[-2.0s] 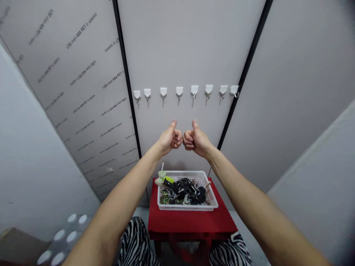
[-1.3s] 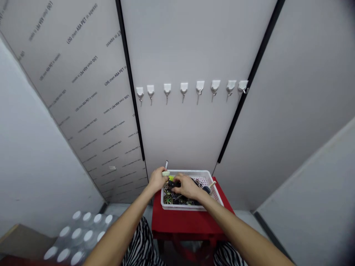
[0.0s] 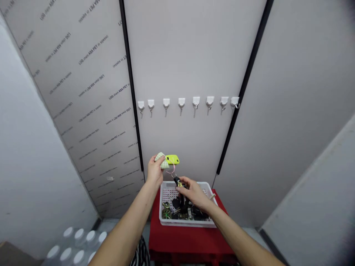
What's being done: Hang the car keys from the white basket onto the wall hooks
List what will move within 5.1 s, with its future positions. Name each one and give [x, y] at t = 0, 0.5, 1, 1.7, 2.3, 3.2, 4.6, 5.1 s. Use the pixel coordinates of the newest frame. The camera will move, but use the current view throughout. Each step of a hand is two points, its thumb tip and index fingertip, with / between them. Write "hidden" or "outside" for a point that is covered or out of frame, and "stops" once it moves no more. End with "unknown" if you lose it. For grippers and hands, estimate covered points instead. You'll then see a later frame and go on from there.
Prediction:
keys with green tag, charm and black strap: [171, 164] [178, 184] [149, 177] [131, 150] [139, 146] [145, 146] stops
left hand: [165, 156]/[161, 155] [176, 166]/[179, 156] [154, 140]/[156, 147] [132, 119]/[136, 121] [133, 113]/[137, 119] [140, 143]/[139, 138] [181, 182]/[180, 183] [177, 182]/[177, 182]
right hand: [177, 188]/[175, 184] [178, 158]/[177, 169] [156, 140]/[155, 136] [131, 110]/[136, 112] [139, 110]/[138, 110] [160, 145]/[159, 143] [182, 186]/[179, 185] [182, 180]/[182, 183]

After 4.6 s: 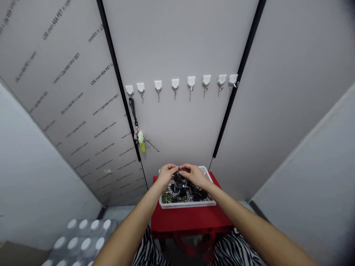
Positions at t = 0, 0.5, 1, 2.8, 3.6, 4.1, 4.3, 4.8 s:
black keys on a large ring: [178, 175] [178, 175] [188, 176] [146, 108] stops
left hand: [179, 168]/[178, 170] [175, 169]/[175, 169] [175, 185]/[179, 180] [143, 100]/[146, 105] [177, 187]/[179, 182] [177, 184]/[179, 182] [177, 181]/[178, 179] [177, 181]/[177, 177]
right hand: [180, 172]/[177, 171] [180, 166]/[180, 169] [191, 170]/[192, 173] [142, 95]/[140, 95] [195, 182]/[192, 182] [187, 185]/[184, 182] [186, 184]/[183, 180] [181, 177]/[180, 180]

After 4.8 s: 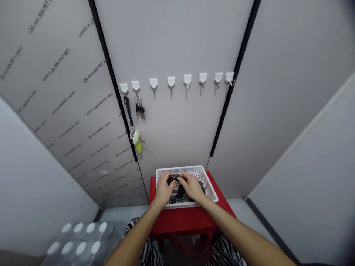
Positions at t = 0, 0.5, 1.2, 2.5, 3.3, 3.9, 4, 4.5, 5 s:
small bunch of black keys: [172, 180] [171, 172] [155, 104] stops
thick key bunch with silver clip: hidden hidden hidden [184, 185] [175, 182] [170, 181] [169, 182] [180, 175] [173, 118]
left hand: [174, 181]/[175, 177] [169, 168]/[171, 170] [152, 112]/[153, 99] [181, 182]/[182, 184] [168, 173]/[169, 174] [165, 172]/[168, 174] [165, 172]/[169, 174] [179, 170]/[183, 175] [169, 103]/[171, 105]
right hand: [179, 177]/[177, 181] [177, 170]/[174, 167] [155, 93]/[155, 97] [190, 186]/[186, 182] [177, 190]/[174, 177] [179, 183]/[176, 177] [175, 183]/[173, 177] [180, 166]/[180, 166] [171, 92]/[172, 93]

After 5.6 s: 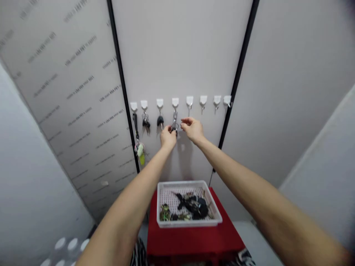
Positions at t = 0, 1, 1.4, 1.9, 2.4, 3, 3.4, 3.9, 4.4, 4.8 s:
car fob with black and brown leather strap: hidden [186, 204] [187, 202] [179, 202] [180, 202] [188, 190] [192, 141] [190, 131] stops
left hand: [174, 132]/[172, 127] [180, 203]/[183, 202] [179, 199]/[181, 201] [172, 194]/[174, 195] [170, 193]/[174, 193] [185, 193]/[187, 191] [192, 150]/[195, 149] [190, 138]/[191, 137] [189, 142]/[190, 137] [182, 152]/[184, 148]
right hand: [181, 125]/[180, 122] [192, 206]/[187, 200] [194, 202]/[188, 198] [186, 200]/[183, 196] [188, 201]/[184, 196] [189, 178]/[187, 183] [192, 129]/[190, 134] [189, 117]/[190, 122] [190, 118]/[190, 124] [192, 129]/[191, 130]

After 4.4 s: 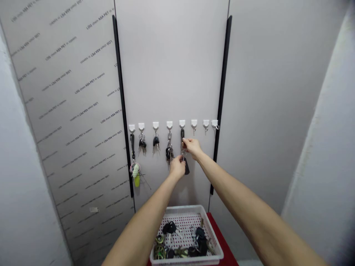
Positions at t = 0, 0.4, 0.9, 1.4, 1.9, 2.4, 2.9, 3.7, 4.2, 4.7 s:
black keys with silver clip and ring: hidden hidden hidden hidden hidden hidden [189, 219] [196, 142] [192, 140] [194, 144]
left hand: [184, 162]/[184, 157] [177, 173]/[179, 168] [178, 233]/[183, 230] [184, 242]/[188, 242] [188, 242]/[187, 241] [191, 244]/[189, 241] [197, 213]/[198, 213] [199, 147]/[197, 140] [202, 162]/[197, 153] [193, 232]/[188, 225]
right hand: [183, 140]/[183, 145] [186, 150]/[184, 150] [197, 234]/[192, 233] [191, 231]/[193, 232] [190, 237]/[191, 230] [195, 233]/[190, 228] [192, 205]/[190, 197] [197, 132]/[195, 132] [203, 147]/[203, 145] [202, 231]/[196, 225]

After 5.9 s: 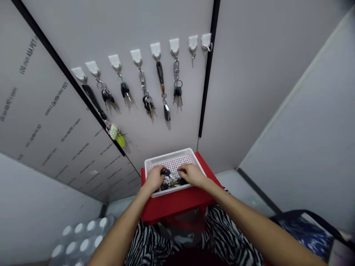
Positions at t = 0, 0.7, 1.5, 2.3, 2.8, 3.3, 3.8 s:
bunch of black-headed keys: [166, 173] [168, 171] [174, 168] [194, 59] [193, 70] stops
left hand: [162, 176]/[167, 171] [166, 166]/[166, 159] [170, 161]/[173, 162] [194, 82]/[196, 63] [176, 144]/[179, 134] [175, 183]/[179, 180] [178, 178]/[179, 169]
right hand: [180, 173]/[177, 172] [168, 168]/[168, 169] [172, 163]/[174, 164] unknown

